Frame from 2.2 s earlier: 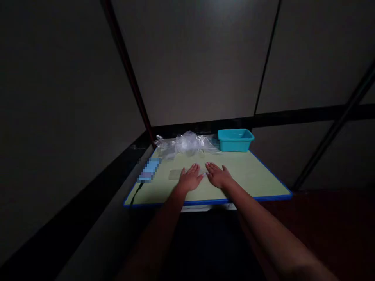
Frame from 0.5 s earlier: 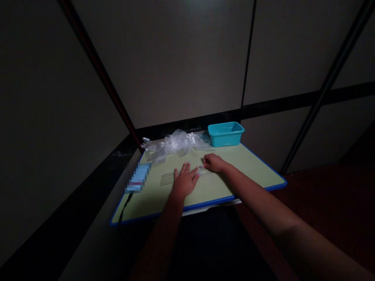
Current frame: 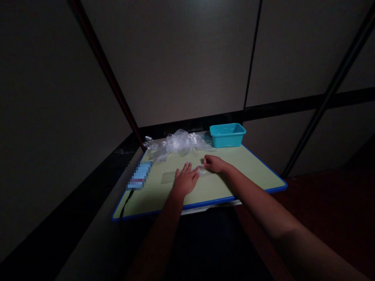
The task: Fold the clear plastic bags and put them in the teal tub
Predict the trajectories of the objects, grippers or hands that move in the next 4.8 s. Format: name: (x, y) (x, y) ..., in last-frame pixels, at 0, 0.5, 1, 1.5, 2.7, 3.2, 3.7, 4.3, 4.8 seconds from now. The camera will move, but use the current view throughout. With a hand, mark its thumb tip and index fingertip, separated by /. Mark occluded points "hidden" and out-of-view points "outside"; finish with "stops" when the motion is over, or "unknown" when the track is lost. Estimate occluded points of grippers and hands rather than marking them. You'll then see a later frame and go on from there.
left hand: (199, 174)/(199, 168) (198, 174)/(198, 166) (199, 175)/(198, 165) (204, 179)/(205, 168) (200, 172)/(201, 163) (195, 166)/(199, 161) stops
right hand: (203, 165)/(205, 165) (205, 165)/(203, 164) (202, 163)/(203, 162) (201, 162)/(202, 160) (208, 176)/(210, 172) (201, 172)/(207, 172) (200, 166)/(204, 166) (202, 171)/(199, 166) (202, 172)/(196, 163)

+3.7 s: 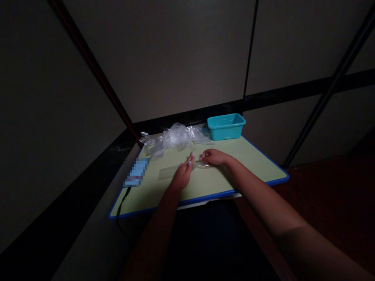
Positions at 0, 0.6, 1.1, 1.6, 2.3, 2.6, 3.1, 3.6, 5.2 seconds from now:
clear plastic bag: (185, 169) (182, 170) (181, 169) (181, 169) (179, 169) (179, 169) (179, 168) (177, 167) (171, 169)
left hand: (192, 162)/(197, 156) (191, 161)/(196, 156) (190, 160)/(196, 156) (192, 161)/(195, 156) (198, 170)/(199, 162) (192, 166)/(197, 160) (185, 159)/(188, 155) (176, 159)/(179, 154) (159, 183)/(160, 177)
right hand: (198, 160)/(202, 160) (200, 166)/(196, 161) (200, 167)/(193, 157) (202, 164)/(196, 159) (196, 161)/(195, 160) (196, 159)/(195, 155) (193, 161)/(192, 157) (189, 160)/(186, 157) (175, 164)/(178, 165)

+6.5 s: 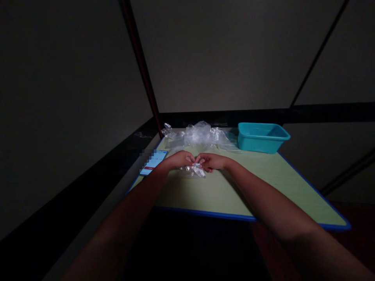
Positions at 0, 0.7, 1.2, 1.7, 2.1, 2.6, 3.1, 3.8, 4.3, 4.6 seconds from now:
left hand: (195, 166)/(195, 164) (185, 167)/(185, 165) (174, 175)/(177, 167) (176, 177)/(177, 167) (169, 172)/(176, 164) (190, 186)/(193, 172) (191, 186)/(192, 173) (196, 182)/(195, 169) (189, 163)/(192, 162) (192, 165)/(193, 164)

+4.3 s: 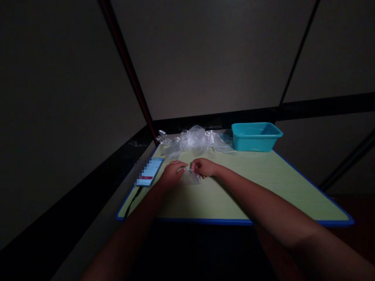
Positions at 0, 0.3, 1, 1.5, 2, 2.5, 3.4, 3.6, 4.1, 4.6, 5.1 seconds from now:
left hand: (185, 170)/(188, 168) (189, 172)/(190, 170) (189, 173)/(190, 168) (190, 172)/(191, 169) (189, 172)/(189, 171) (186, 172)/(186, 169) (176, 173)/(179, 169) (174, 166)/(177, 165) (185, 178)/(185, 166) (180, 189)/(177, 174) (191, 188)/(189, 175)

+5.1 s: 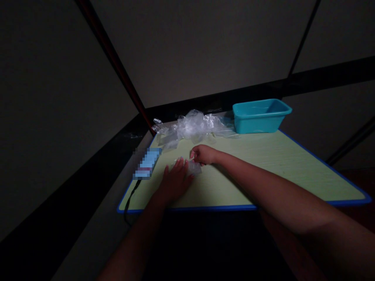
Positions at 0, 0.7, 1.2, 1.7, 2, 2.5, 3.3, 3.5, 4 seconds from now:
left hand: (191, 175)/(189, 162) (192, 175)/(189, 163) (177, 164)/(175, 157) (183, 169)/(182, 160) (183, 169)/(182, 161) (183, 169)/(179, 160) (190, 162)/(192, 158) (186, 164)/(188, 158) (179, 165)/(180, 160)

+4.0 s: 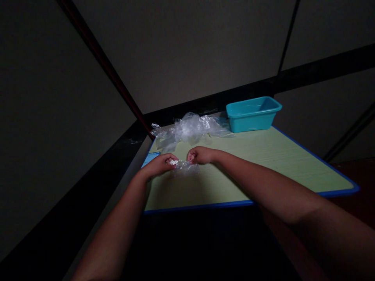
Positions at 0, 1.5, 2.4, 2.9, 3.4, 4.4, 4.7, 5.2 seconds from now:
left hand: (177, 167)/(178, 162) (176, 162)/(170, 163) (176, 163)/(171, 157) (176, 163)/(172, 159) (177, 162)/(173, 158) (177, 161)/(171, 159) (178, 158)/(177, 154) (185, 166)/(185, 164)
right hand: (191, 165)/(189, 163) (188, 162)/(184, 158) (184, 165)/(182, 160) (185, 165)/(184, 164) (184, 164)/(183, 163) (186, 165)/(188, 165) stops

